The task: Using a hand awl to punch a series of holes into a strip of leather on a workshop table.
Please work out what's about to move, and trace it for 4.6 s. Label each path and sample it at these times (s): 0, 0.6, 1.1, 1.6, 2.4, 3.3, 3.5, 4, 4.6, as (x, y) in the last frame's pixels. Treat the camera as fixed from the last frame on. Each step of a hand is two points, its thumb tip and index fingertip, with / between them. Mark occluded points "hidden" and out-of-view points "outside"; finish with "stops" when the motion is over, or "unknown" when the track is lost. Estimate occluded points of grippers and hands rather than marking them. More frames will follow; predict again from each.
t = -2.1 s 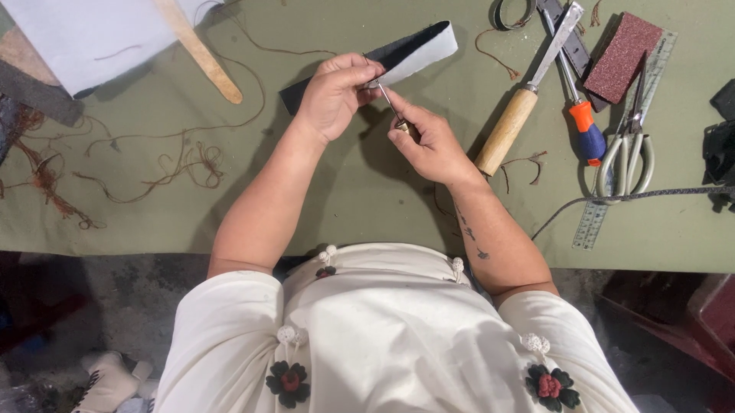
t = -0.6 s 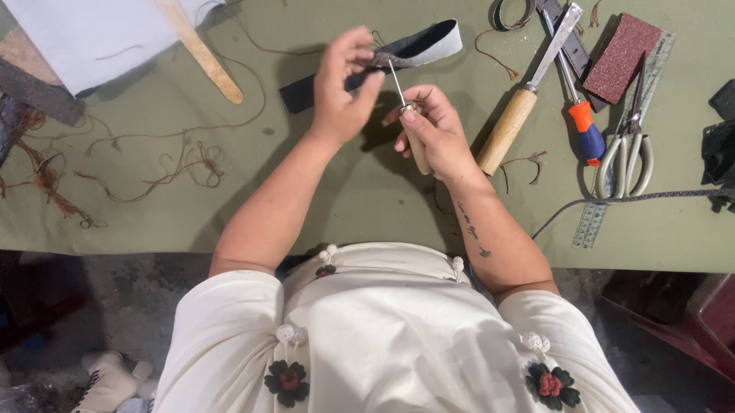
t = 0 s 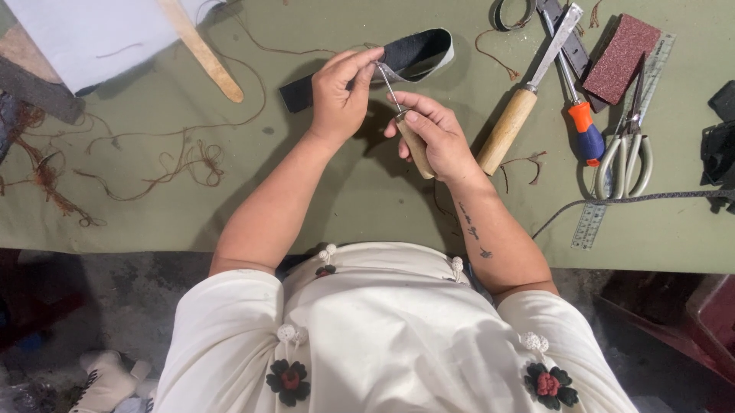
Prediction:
wooden-handled awl: (405, 122) (408, 127) (436, 108) (439, 108) (439, 108) (456, 106) (438, 111) (441, 110) (521, 100)
long brown thread: (281, 52) (282, 52) (284, 52) (284, 51) (291, 52) (293, 51) (295, 52) (300, 50) (290, 63)
left hand: (371, 62)/(381, 52) (373, 65)/(382, 60) (395, 83)/(398, 81) (396, 96)/(410, 93) (374, 66)/(379, 62) (401, 94)/(399, 97) (392, 96)/(394, 112) (409, 103)/(403, 109) (385, 77)/(378, 79)
right hand: (407, 113)/(391, 97) (412, 116)/(390, 107) (410, 107)/(437, 60) (417, 97)/(421, 96) (416, 98)/(423, 101) (437, 90)/(435, 86) (411, 101)/(413, 96) (417, 94)/(416, 99) (545, 61)/(535, 67)

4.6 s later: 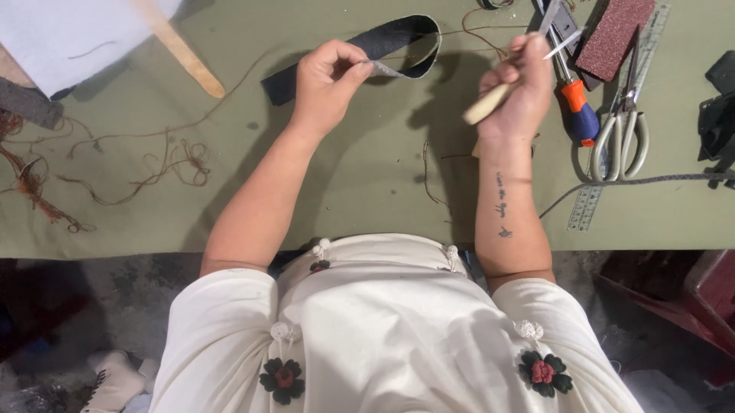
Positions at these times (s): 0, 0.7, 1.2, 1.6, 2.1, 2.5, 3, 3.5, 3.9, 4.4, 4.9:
wooden-handled awl: (511, 83) (445, 102) (397, 102) (391, 99) (391, 99) (390, 100) (396, 94) (404, 92) (398, 95) (409, 87) (399, 95)
long brown thread: (266, 55) (234, 95) stops
left hand: (368, 64)/(361, 67) (361, 52)/(362, 38) (365, 55)/(368, 45) (366, 57)/(369, 47) (370, 61)/(367, 61) (372, 65)/(368, 65) (386, 79)/(385, 81) (389, 80)/(378, 83) (382, 74)/(373, 81) (384, 81)/(377, 91) (388, 80)/(382, 65)
right hand: (534, 39)/(524, 46) (456, 73)/(454, 43) (394, 104)/(384, 73) (388, 105)/(383, 75) (388, 104)/(383, 73) (387, 104)/(391, 70) (392, 97)/(413, 49) (398, 93)/(406, 55) (391, 97)/(399, 60) (401, 89)/(411, 53) (390, 97)/(412, 53)

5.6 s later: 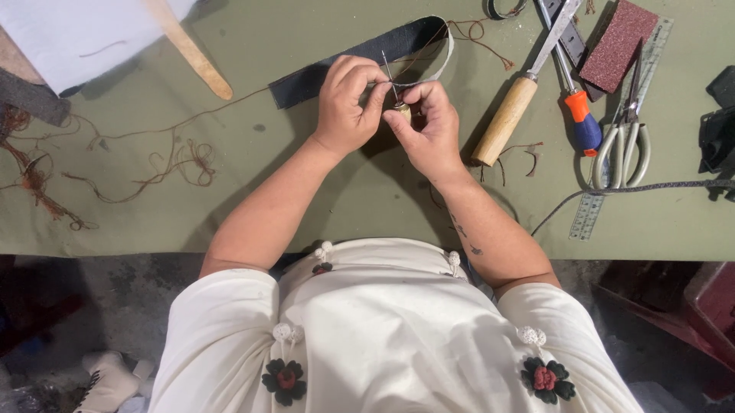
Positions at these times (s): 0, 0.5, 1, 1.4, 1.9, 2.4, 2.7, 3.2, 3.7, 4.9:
wooden-handled awl: (401, 109) (396, 118) (394, 123) (393, 122) (393, 125) (393, 122) (393, 123) (391, 123) (393, 118) (419, 116)
black leather strip with pale backing: (416, 36) (415, 46) (411, 48) stops
left hand: (385, 80)/(382, 85) (376, 82)/(371, 89) (377, 88)/(374, 93) (369, 79)/(370, 82) (371, 83)/(369, 87) (374, 87)/(369, 95) (373, 88)/(368, 94) (364, 78)/(364, 83) (361, 69)/(360, 77) (392, 87)/(389, 94)
right hand: (387, 112)/(410, 105) (387, 122)/(385, 93) (388, 128)/(384, 102) (384, 127)/(386, 93) (383, 129)/(385, 94) (385, 128)/(398, 91) (385, 128)/(396, 91) (382, 128)/(391, 90) (386, 121)/(381, 84) (392, 105)/(396, 107)

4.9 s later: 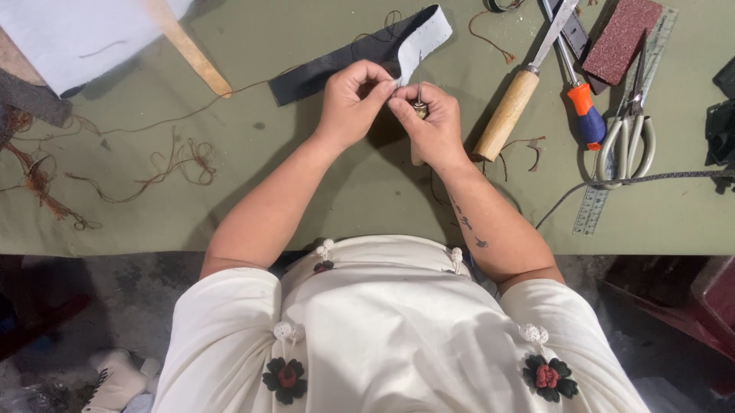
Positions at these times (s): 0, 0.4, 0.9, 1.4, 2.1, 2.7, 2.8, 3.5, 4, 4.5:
wooden-handled awl: (420, 111) (443, 111) (506, 128) (677, 97) (637, 130) (416, 98) (422, 97) (388, 97) (377, 98) (374, 101)
black leather strip with pale backing: (409, 37) (406, 38) (397, 37) (383, 35) (346, 46) (357, 38) (366, 42) (342, 52) (345, 39) (344, 31)
long brown thread: (247, 87) (243, 88) (441, 38) (485, 17) (510, 36) (477, 37) stops
left hand: (392, 82)/(389, 89) (382, 72)/(379, 79) (354, 54)/(354, 63) (329, 38)/(330, 46) (256, 13)/(250, 17) (381, 84)/(374, 90) (373, 77)/(369, 61) (345, 51)/(350, 39) (346, 58)/(353, 47) (349, 58)/(351, 61)
right hand: (392, 100)/(397, 102) (440, 86)/(434, 87) (529, 61)/(601, 14) (701, 26)/outside (640, 94)/(647, 87) (391, 89)/(389, 83) (391, 87)/(396, 84) (378, 101)/(380, 61) (373, 107)/(372, 71) (372, 110)/(368, 74)

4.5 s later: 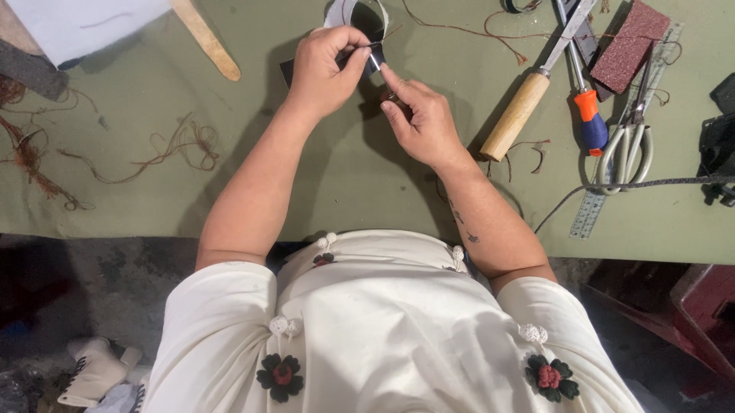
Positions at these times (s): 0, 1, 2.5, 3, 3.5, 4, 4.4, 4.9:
wooden-handled awl: (388, 94) (392, 101) (451, 71) (459, 66) (453, 77) (440, 92) (461, 85) (445, 87)
black leather strip with pale backing: (363, 21) (392, 42) (366, 67) (365, 65) (379, 69) (316, 86) (396, 76) (311, 41)
long brown thread: (500, 37) (489, 30) (515, 36) (515, 36) (515, 36) (525, 38) (525, 36) (339, 14)
left hand: (366, 48)/(368, 52) (369, 52)/(374, 60) (282, 101)/(287, 118) (354, 121)/(349, 59) (378, 92)/(378, 57) (431, 63)/(433, 86) (385, 111)/(388, 99) (120, 31)/(137, 61)
right hand: (385, 103)/(384, 67) (384, 107)/(385, 73) (439, 75)/(457, 41) (450, 72)/(469, 36) (440, 77)/(513, 23) (427, 96)/(481, 25) (454, 87)/(471, 31) (438, 89)/(440, 45)

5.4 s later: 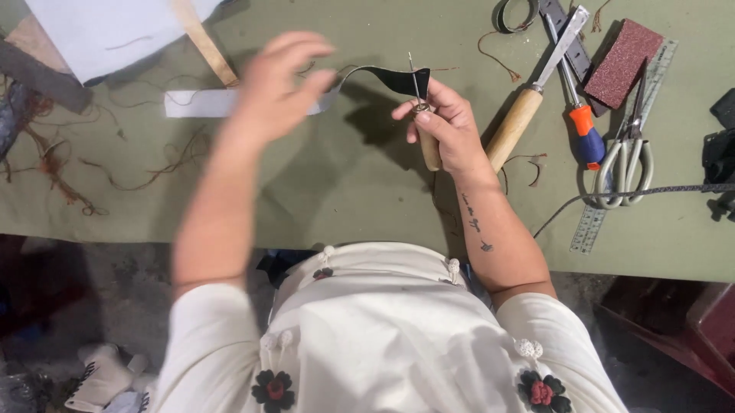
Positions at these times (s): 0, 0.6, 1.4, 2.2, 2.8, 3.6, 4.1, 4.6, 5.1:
wooden-handled awl: (423, 112) (421, 108) (428, 101) (418, 101) (416, 99) (418, 106) (421, 113) (419, 106) (416, 99)
black leather strip with pale backing: (327, 92) (286, 106) (301, 105) (305, 106) (305, 106) (304, 107) (303, 107) (303, 107) (297, 107)
long brown thread: (138, 101) (276, 69) stops
left hand: (326, 74)/(331, 54) (395, 57)/(399, 62) (389, 54)/(395, 36) (399, 70)/(396, 68) (394, 64)/(394, 72) stops
right hand: (419, 113)/(410, 77) (416, 106)/(415, 64) (429, 96)/(427, 58) (407, 103)/(442, 48) (406, 104)/(409, 86) (412, 115)/(406, 76) (418, 119)/(406, 77) (409, 113)/(410, 86) (417, 108)/(411, 84)

